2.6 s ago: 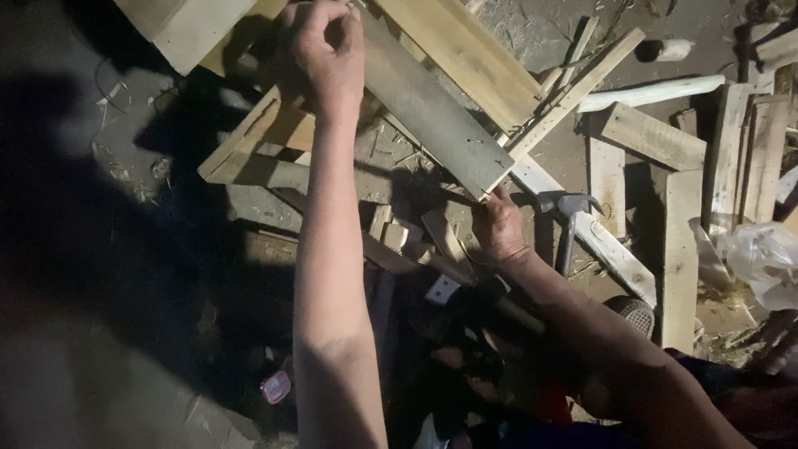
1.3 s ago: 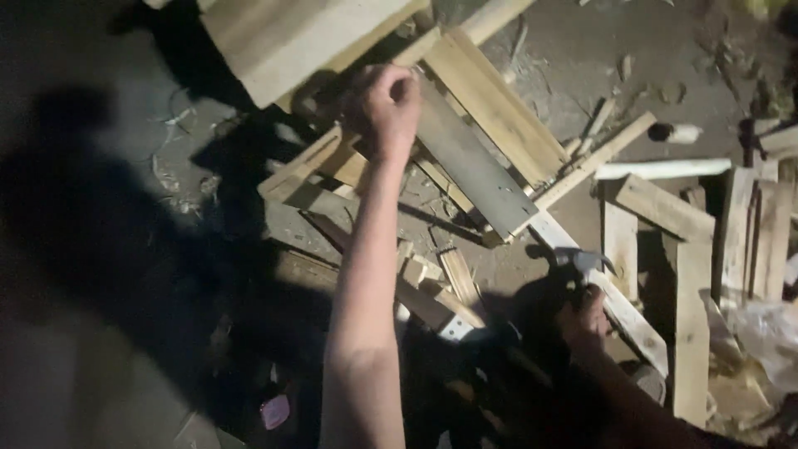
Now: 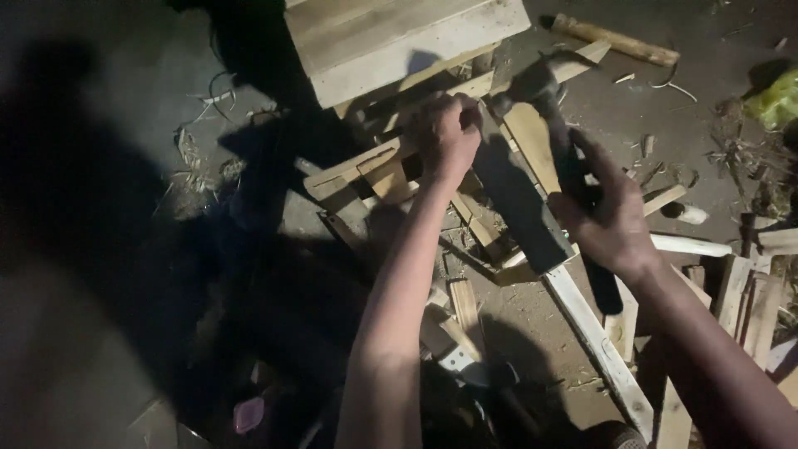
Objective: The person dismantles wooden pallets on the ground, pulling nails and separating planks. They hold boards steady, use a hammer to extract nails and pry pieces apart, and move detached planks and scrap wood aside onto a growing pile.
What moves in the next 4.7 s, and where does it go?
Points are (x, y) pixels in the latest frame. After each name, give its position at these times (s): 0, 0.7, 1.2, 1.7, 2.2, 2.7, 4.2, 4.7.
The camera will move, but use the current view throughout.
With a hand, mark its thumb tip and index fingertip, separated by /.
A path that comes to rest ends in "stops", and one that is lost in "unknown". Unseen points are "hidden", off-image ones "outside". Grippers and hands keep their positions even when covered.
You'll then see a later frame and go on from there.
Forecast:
claw hammer with dark handle: (574, 175) (539, 143) (542, 141) (537, 138) (536, 145) (532, 144) (537, 142) (533, 137)
left hand: (473, 113)/(473, 112) (456, 101)/(467, 112) (454, 102)/(464, 110) (470, 107)/(476, 100) (455, 100)/(464, 97) (453, 97)/(467, 103) (468, 96)/(468, 100) (464, 94)/(466, 99)
right hand: (560, 205)/(571, 131) (548, 174)/(530, 111) (553, 167)/(539, 107) (553, 167)/(533, 102) (553, 168)/(533, 112) (550, 160)/(524, 105) (551, 166)/(530, 110) (548, 153)/(524, 106)

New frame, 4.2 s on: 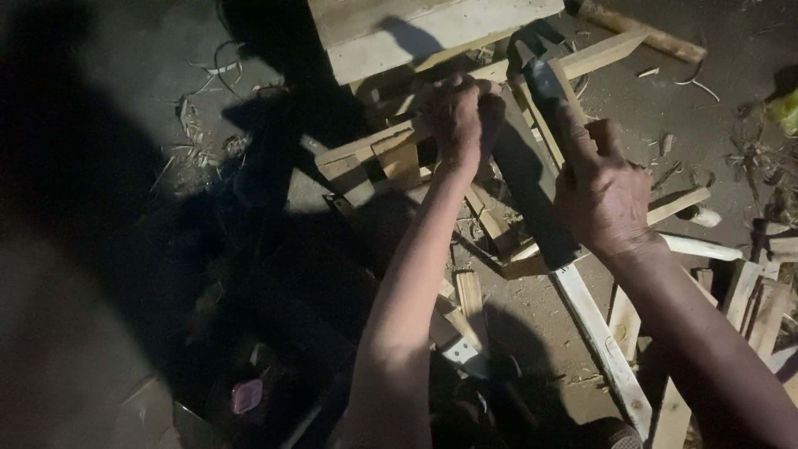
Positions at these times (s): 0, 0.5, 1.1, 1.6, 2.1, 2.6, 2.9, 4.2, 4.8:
claw hammer with dark handle: (567, 135) (565, 128) (558, 133) (562, 131) (578, 115) (575, 112) (577, 114) (674, 196) (662, 336)
wooden chair frame with grey slat: (511, 181) (511, 179) (511, 180) (511, 182) (509, 177) (510, 174) (508, 178) (506, 177) (538, 168)
left hand: (494, 84)/(493, 88) (490, 80)/(492, 86) (471, 90)/(478, 102) (481, 85)/(493, 87) (467, 89)/(471, 82) (470, 89)/(488, 78) (480, 88)/(481, 85) (482, 103)/(480, 91) (542, 169)/(546, 114)
right hand: (577, 161)/(562, 100) (576, 147)/(560, 95) (570, 153)/(550, 99) (571, 157)/(559, 93) (583, 149)/(577, 87) (581, 141)/(575, 86) (588, 139)/(581, 83) (667, 230)/(699, 163) (652, 351)/(655, 306)

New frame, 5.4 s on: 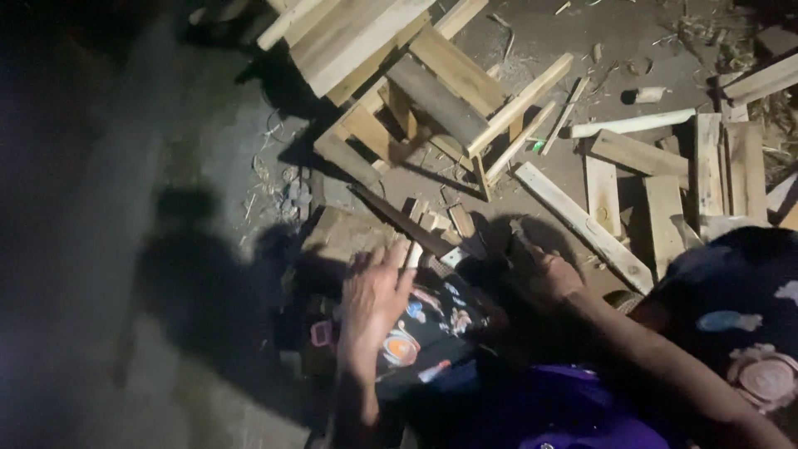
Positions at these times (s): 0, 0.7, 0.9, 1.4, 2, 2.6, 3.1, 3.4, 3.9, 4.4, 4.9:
claw hammer with dark handle: (536, 264) (537, 266) (538, 261) (556, 225) (467, 169) (461, 166) (505, 159) (507, 162) (498, 188) (486, 200) (506, 189)
wooden chair frame with grey slat: (428, 112) (428, 112) (428, 112) (428, 112) (394, 104) (414, 99) (414, 100) (402, 101) stops
left hand: (414, 274)/(404, 243) (447, 257)/(437, 232) (446, 194)/(426, 184) (438, 121)/(447, 131) (440, 113)/(451, 118) (474, 125)/(473, 114) (481, 139)/(468, 120) (457, 114)/(462, 108) (445, 112)/(447, 100) (428, 97)/(442, 106) (440, 102)/(454, 119)
right hand: (527, 287)/(525, 243) (507, 280)/(521, 269) (492, 283)/(516, 254) (554, 267)/(558, 237) (458, 172)/(466, 189) (454, 167)/(463, 187) (490, 177)/(507, 177) (496, 180)/(503, 178) (494, 197)/(503, 199) (485, 199)/(495, 208) (505, 213)/(509, 197)

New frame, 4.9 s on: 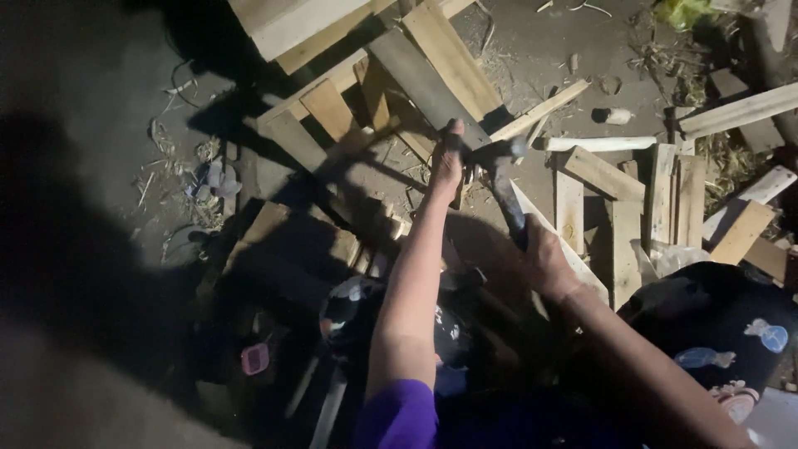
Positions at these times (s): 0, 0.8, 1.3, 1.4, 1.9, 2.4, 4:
claw hammer with dark handle: (517, 222) (501, 241) (515, 221) (519, 225) (515, 251) (517, 234) (495, 243)
left hand: (457, 113)/(460, 131) (460, 110)/(456, 121) (468, 124)/(459, 136) (466, 119)/(461, 133) (468, 116)/(463, 122) (464, 137)/(463, 132) (478, 122)/(476, 127)
right hand: (515, 247)/(518, 230) (500, 241)/(510, 247) (528, 245)/(531, 222) (536, 245)/(532, 223) (516, 241)/(519, 250) (515, 256)/(525, 244) (488, 231)/(486, 243)

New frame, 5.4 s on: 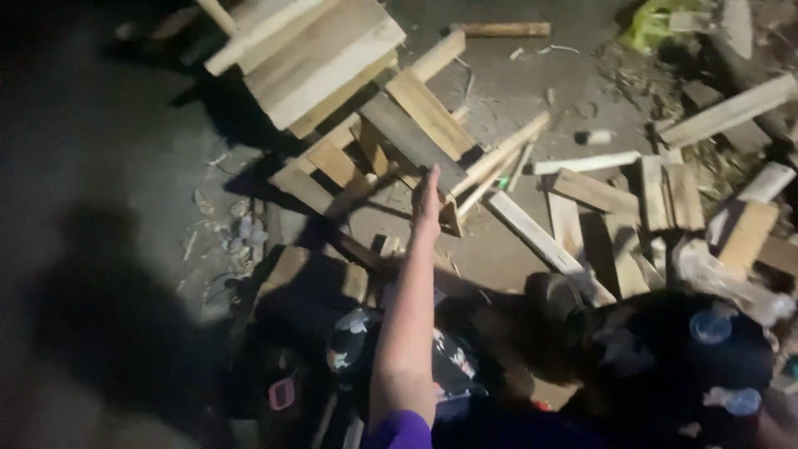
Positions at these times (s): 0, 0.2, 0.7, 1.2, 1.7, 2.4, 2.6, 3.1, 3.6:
short wide tan plank: (433, 117) (433, 117) (433, 117) (447, 113) (445, 106) (448, 97) stops
wooden chair frame with grey slat: (404, 150) (406, 160) (422, 154) (428, 151) (420, 159) (418, 147) (416, 150) (421, 155) (422, 157)
left hand: (435, 160)/(432, 166) (443, 163)/(436, 171) (458, 189)/(462, 172) (476, 168)/(467, 176) (472, 187)/(464, 176) (466, 154)/(456, 174) (466, 168)/(459, 172) (467, 158)/(455, 184) (476, 154)/(456, 183)

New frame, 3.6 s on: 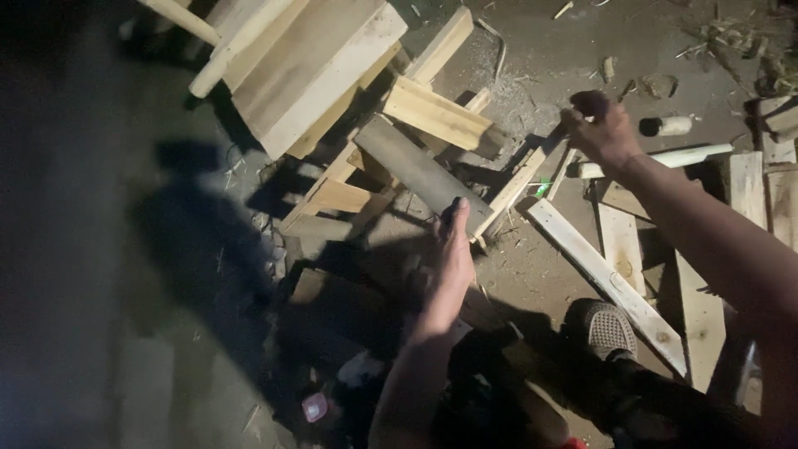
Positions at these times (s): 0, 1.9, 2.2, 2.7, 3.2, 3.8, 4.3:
short wide tan plank: (443, 117) (454, 111) (439, 110) (659, 83) hidden hidden hidden
wooden chair frame with grey slat: (414, 183) (411, 193) (411, 190) (382, 238) (345, 267) stops
left hand: (477, 191)/(459, 209) (503, 237)/(514, 221) (506, 217)/(507, 213) (484, 265)/(496, 246) (413, 258)/(404, 241) (491, 223)/(461, 202) (460, 235)/(429, 212)
right hand: (567, 115)/(570, 101) (484, 121)/(488, 111) (482, 131)/(476, 118) (683, 108)/(687, 88) (734, 183)/(725, 183) (682, 147)/(661, 146) (456, 205)/(447, 164)

